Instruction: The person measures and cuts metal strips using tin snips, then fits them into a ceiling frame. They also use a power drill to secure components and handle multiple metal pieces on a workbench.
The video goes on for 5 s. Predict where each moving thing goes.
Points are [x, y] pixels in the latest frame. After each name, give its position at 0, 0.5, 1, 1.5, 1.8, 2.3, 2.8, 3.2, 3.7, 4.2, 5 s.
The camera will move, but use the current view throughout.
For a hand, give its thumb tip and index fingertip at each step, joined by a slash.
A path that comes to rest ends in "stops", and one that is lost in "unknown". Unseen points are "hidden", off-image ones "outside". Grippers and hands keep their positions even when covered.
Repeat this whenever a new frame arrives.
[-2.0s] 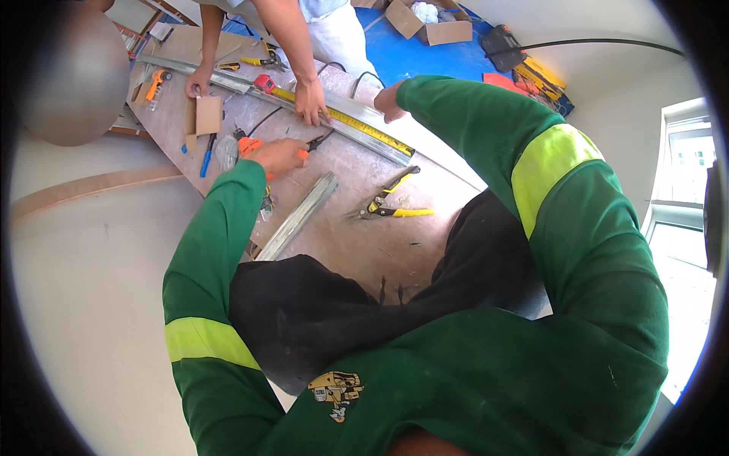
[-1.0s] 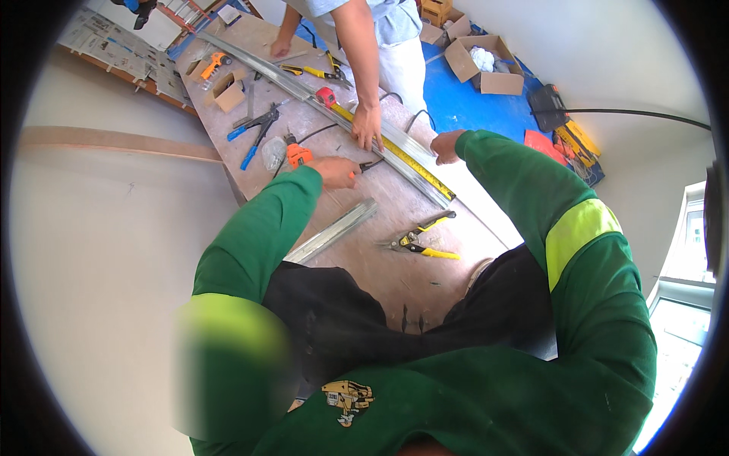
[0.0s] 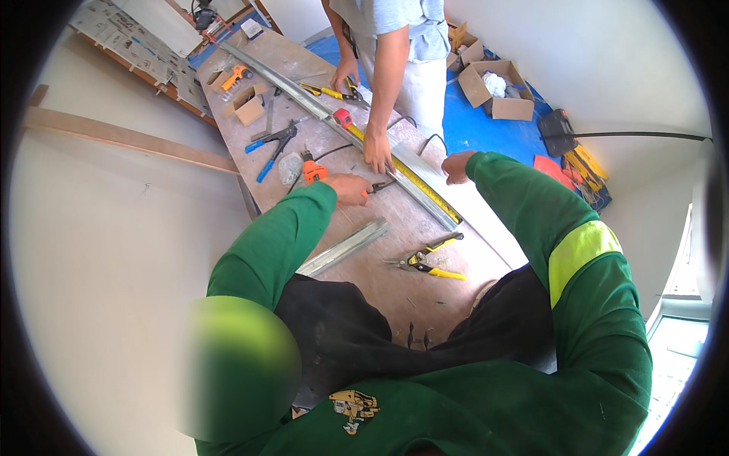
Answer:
short metal channel piece: [343, 247] [343, 247] [343, 247] [343, 247] [349, 244] [372, 240] [374, 238] [352, 238] stops
left hand: [367, 206]/[367, 191] [368, 207]/[367, 191] [366, 207]/[368, 194] [352, 224]/[349, 205] [354, 258]/[348, 227] [367, 258]/[370, 233] [364, 254]/[373, 229] [369, 233]/[365, 217] [354, 189]/[344, 181] [361, 206]/[353, 198] [361, 217]/[353, 210]
right hand: [450, 185]/[454, 176] [450, 185]/[454, 176] [451, 175]/[458, 168] [437, 179]/[445, 172] [432, 184]/[438, 175] [439, 185]/[445, 179] [445, 179]/[451, 174] [437, 191]/[453, 180] [446, 221]/[452, 196] [457, 198]/[465, 185] [454, 190]/[459, 178]

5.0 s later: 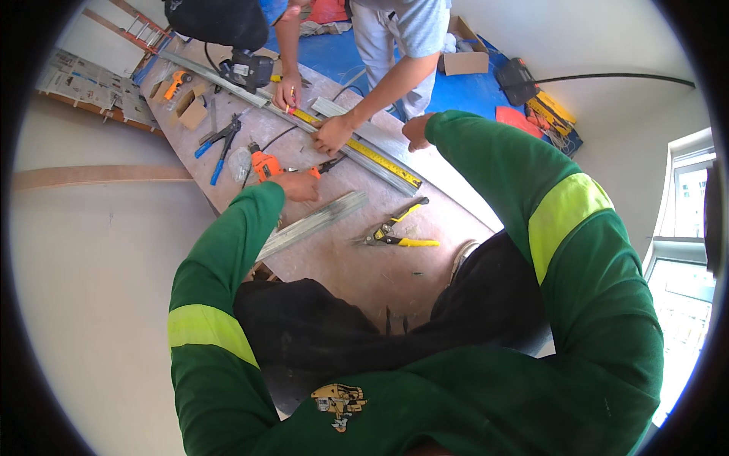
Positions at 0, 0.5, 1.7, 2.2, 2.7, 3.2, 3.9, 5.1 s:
orange power drill: [271, 170] [271, 170] [271, 170] [271, 170] [271, 170] [271, 170] [280, 180] [288, 190]
left hand: [318, 199]/[310, 193] [315, 198]/[310, 190] [314, 200]/[310, 190] [314, 199]/[310, 190] [314, 200]/[311, 192] [314, 199]/[310, 192] [267, 151]/[248, 157] [281, 161]/[277, 175]
right hand: [412, 153]/[415, 140] [410, 153]/[416, 140] [407, 154]/[413, 141] [407, 154]/[413, 141] [407, 155]/[412, 142] [408, 155]/[412, 142] [411, 156]/[416, 146] [320, 214]/[294, 167]

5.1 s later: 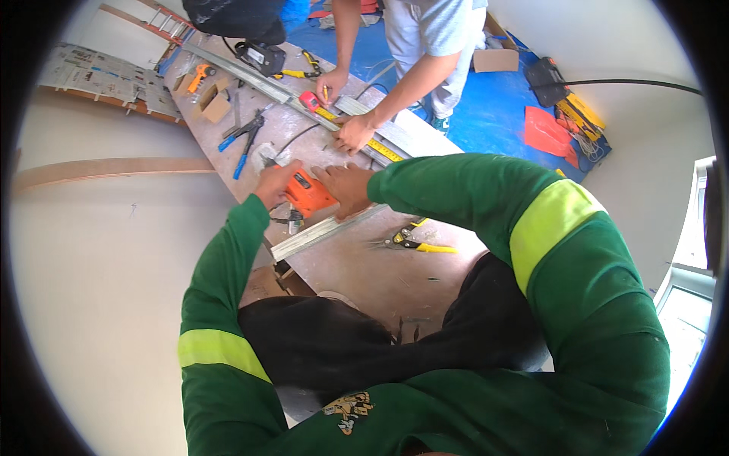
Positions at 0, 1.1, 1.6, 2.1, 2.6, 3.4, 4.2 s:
orange power drill: [306, 193] [292, 197] [278, 188] [294, 220] [294, 224] [235, 250] [265, 234]
left hand: [302, 161]/[299, 174] [255, 147]/[259, 158] [238, 164]/[251, 171] [258, 170]/[269, 178] [266, 169]/[275, 179] [146, 208]/[168, 212] [187, 188]/[207, 194]
right hand: [340, 215]/[315, 167] [367, 174]/[347, 165] [356, 181]/[355, 182] [350, 207]/[355, 210] [347, 217]/[342, 214] [348, 169]/[322, 163] [372, 183]/[360, 176]

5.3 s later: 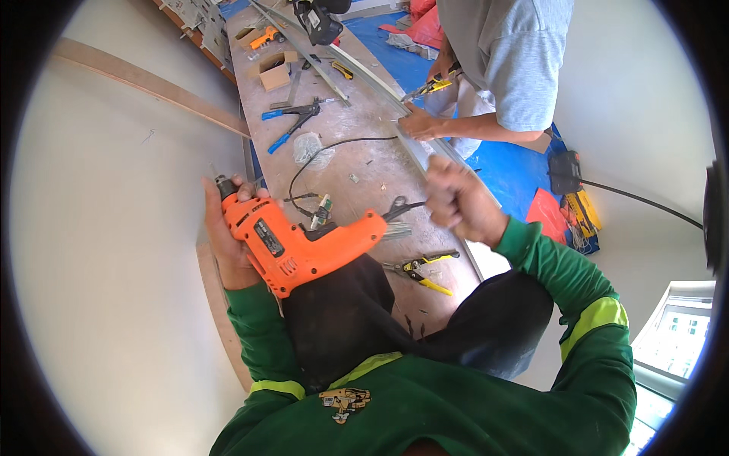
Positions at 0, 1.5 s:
orange power drill: [285, 249] [333, 249]
left hand: [202, 182]/[236, 183] [262, 179]/[291, 170]
right hand: [429, 174]/[445, 181] [267, 143]/[296, 161]

